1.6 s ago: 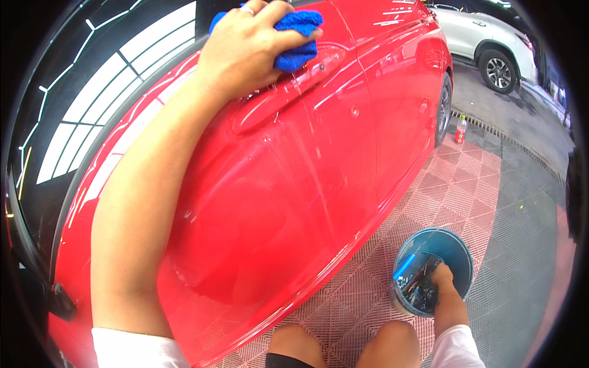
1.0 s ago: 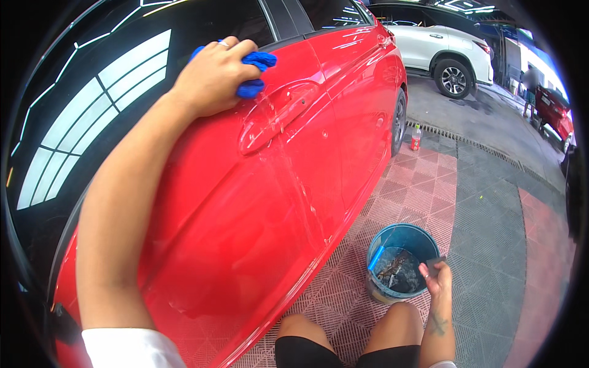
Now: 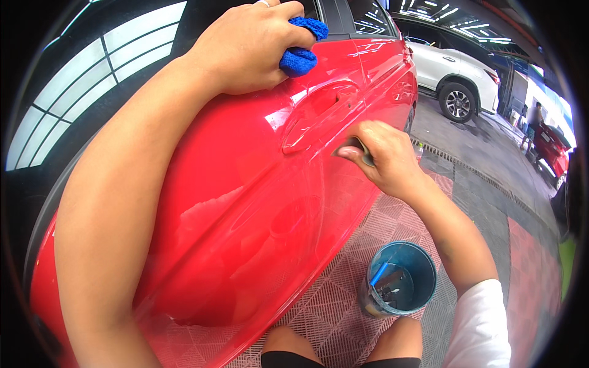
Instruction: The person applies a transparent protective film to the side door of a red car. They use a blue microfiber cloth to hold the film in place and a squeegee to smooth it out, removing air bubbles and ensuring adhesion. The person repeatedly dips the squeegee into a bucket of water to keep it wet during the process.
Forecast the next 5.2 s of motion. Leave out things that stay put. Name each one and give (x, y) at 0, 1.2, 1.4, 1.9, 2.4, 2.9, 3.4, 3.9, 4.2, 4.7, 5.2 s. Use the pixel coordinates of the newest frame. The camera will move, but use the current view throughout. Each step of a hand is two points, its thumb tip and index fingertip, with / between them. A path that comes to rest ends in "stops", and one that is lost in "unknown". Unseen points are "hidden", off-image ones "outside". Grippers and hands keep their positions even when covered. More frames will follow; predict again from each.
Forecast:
blue microfiber cloth: (300, 46) (297, 51) (296, 51) (302, 52) (301, 52) (298, 52) (288, 51) (297, 75) stops
small flat gray squeegee: (361, 150) (310, 157) (300, 154) (304, 161) (311, 163) (405, 235) (395, 222) (379, 202) (307, 150) (315, 152) (328, 138)
left hand: (284, 61)/(289, 52) (288, 61)/(299, 49) (289, 63)/(298, 52) (290, 63)/(300, 52) (290, 60)/(299, 51) (292, 66)/(299, 50) (283, 64)/(297, 47) (292, 84)/(294, 70) (288, 85)/(295, 70) (294, 89)/(297, 72) (295, 90)/(298, 71)
right hand: (341, 154)/(354, 142) (291, 153)/(313, 149) (275, 146)/(298, 141) (283, 155)/(306, 152) (286, 156)/(307, 154) (408, 233)/(409, 232) (387, 304)/(388, 303) (376, 212)/(386, 185) (283, 187)/(299, 144) (291, 179)/(311, 138) (339, 135)/(351, 113)

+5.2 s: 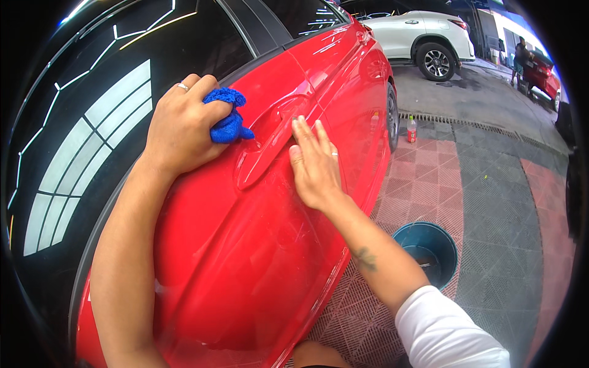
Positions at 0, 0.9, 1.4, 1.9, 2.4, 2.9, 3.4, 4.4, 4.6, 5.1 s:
small flat gray squeegee: (278, 157) (292, 130) (282, 155) (288, 145) hidden hidden hidden (261, 214) (277, 173) (263, 203)
left hand: (229, 131)/(222, 116) (229, 131)/(223, 115) (229, 135)/(222, 118) (236, 132)/(224, 115) (236, 132)/(226, 115) (230, 132)/(226, 114) (232, 132)/(227, 116) (229, 129)/(229, 108) stops
right hand: (291, 148)/(297, 122) (283, 161)/(290, 128) (266, 192)/(268, 154) (275, 179)/(277, 142) (336, 138)/(332, 124) (427, 266)/(427, 262) (429, 279)/(431, 274) (268, 219)/(254, 181) (278, 194)/(269, 154) (276, 212)/(251, 175)

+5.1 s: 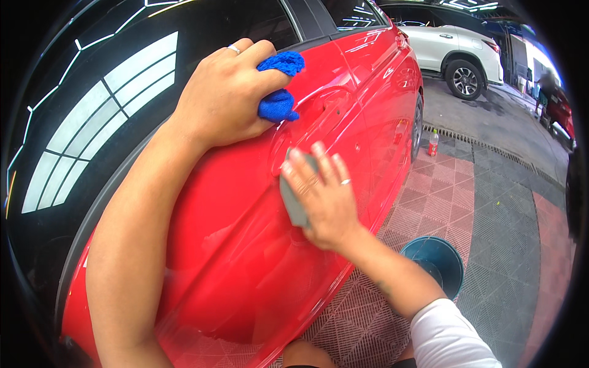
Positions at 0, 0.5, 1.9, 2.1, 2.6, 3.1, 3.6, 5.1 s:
blue microfiber cloth: (278, 90) (280, 91) (281, 91) (280, 93) (277, 93) (259, 86) (273, 85) (292, 77)
small flat gray squeegee: (294, 195) (292, 200) (334, 139) (301, 194) (362, 139) hidden hidden (292, 211)
left hand: (272, 107)/(277, 87) (274, 107)/(281, 85) (275, 108)/(279, 84) (273, 112)/(278, 88) (269, 108)/(280, 84) (257, 103)/(268, 77) (270, 102)/(268, 82) (277, 110)/(294, 82)
right hand: (305, 206)/(286, 162) (297, 213)/(281, 164) (338, 152)/(329, 111) (318, 190)/(298, 149) (366, 147)/(361, 114) (415, 288)/(414, 284) (426, 279)/(426, 275) (307, 198)/(285, 160)

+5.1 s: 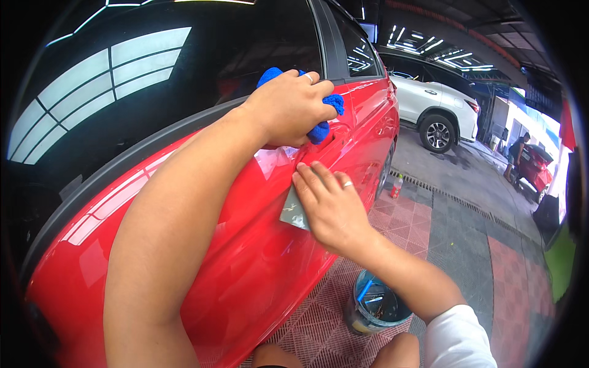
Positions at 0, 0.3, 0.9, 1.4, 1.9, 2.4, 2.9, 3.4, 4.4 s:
small flat gray squeegee: (295, 210) (359, 178) (326, 303) (345, 183) (310, 164) (307, 162) (313, 164) (320, 163) (334, 148)
right hand: (309, 202)/(299, 170) (359, 187)/(352, 159) (337, 304)/(339, 302) (346, 197)/(341, 183) (307, 179)/(306, 159) (308, 177)/(305, 160) (318, 174)/(313, 155) (323, 167)/(322, 150) (338, 156)/(336, 139)

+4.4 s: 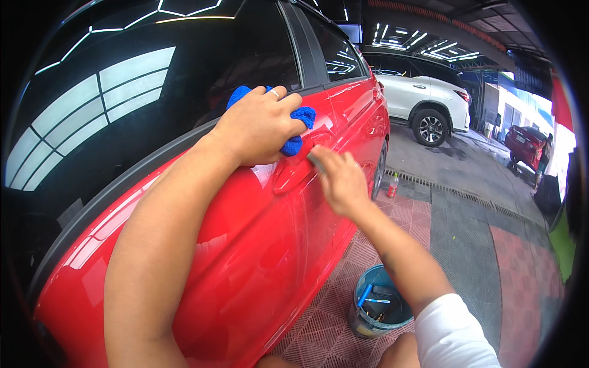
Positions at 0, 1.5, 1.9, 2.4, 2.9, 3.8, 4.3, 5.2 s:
blue microfiber cloth: (294, 123) (296, 125) (291, 126) (296, 126) (292, 129) (284, 135) (291, 134) (280, 139)
small flat gray squeegee: (315, 162) (313, 169) (281, 209) (321, 181) (295, 194) (351, 193) (355, 215) (303, 180)
right hand: (319, 169)/(316, 152) (316, 180)/(312, 157) (289, 217)/(281, 188) (311, 192)/(312, 165) (304, 199)/(286, 187) (353, 200)/(351, 184) (354, 209)/(355, 204) (292, 184)/(302, 172)

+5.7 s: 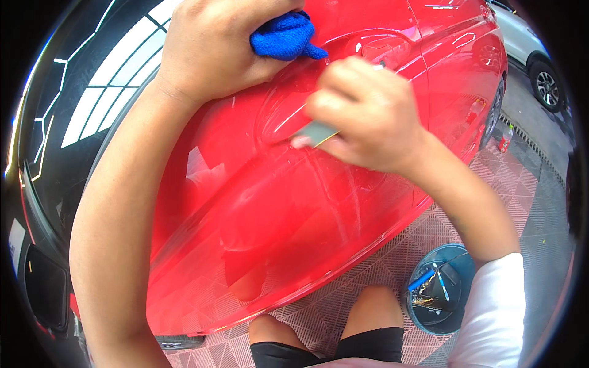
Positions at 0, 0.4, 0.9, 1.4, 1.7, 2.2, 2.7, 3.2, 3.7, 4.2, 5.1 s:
blue microfiber cloth: (283, 35) (290, 34) (295, 28) (295, 17) (297, 12) (307, 10) (297, 15) (304, 16) (307, 24) (306, 18) outside
small flat gray squeegee: (318, 133) (340, 128) (297, 155) (299, 153) (291, 149) (327, 140) (291, 156) (328, 140) (334, 133) (379, 98) hidden
left hand: (291, 29)/(301, 0) (296, 29)/(309, 4) (306, 32)/(294, 5) (313, 30)/(292, 6) (308, 24)/(295, 0) (301, 19)/(286, 2) (306, 24)/(296, 5) (303, 21)/(296, 2) (305, 26)/(292, 11) (310, 30)/(308, 2) (285, 17)/outside
right hand: (310, 136)/(323, 110) (333, 117)/(345, 109) (303, 137)/(315, 135) (278, 138)/(309, 130) (272, 137)/(303, 130) (286, 134)/(317, 128) (300, 134)/(316, 133) (315, 128)/(331, 124) (323, 120)/(347, 109) (350, 102)/(371, 86) (445, 297)/(445, 295)

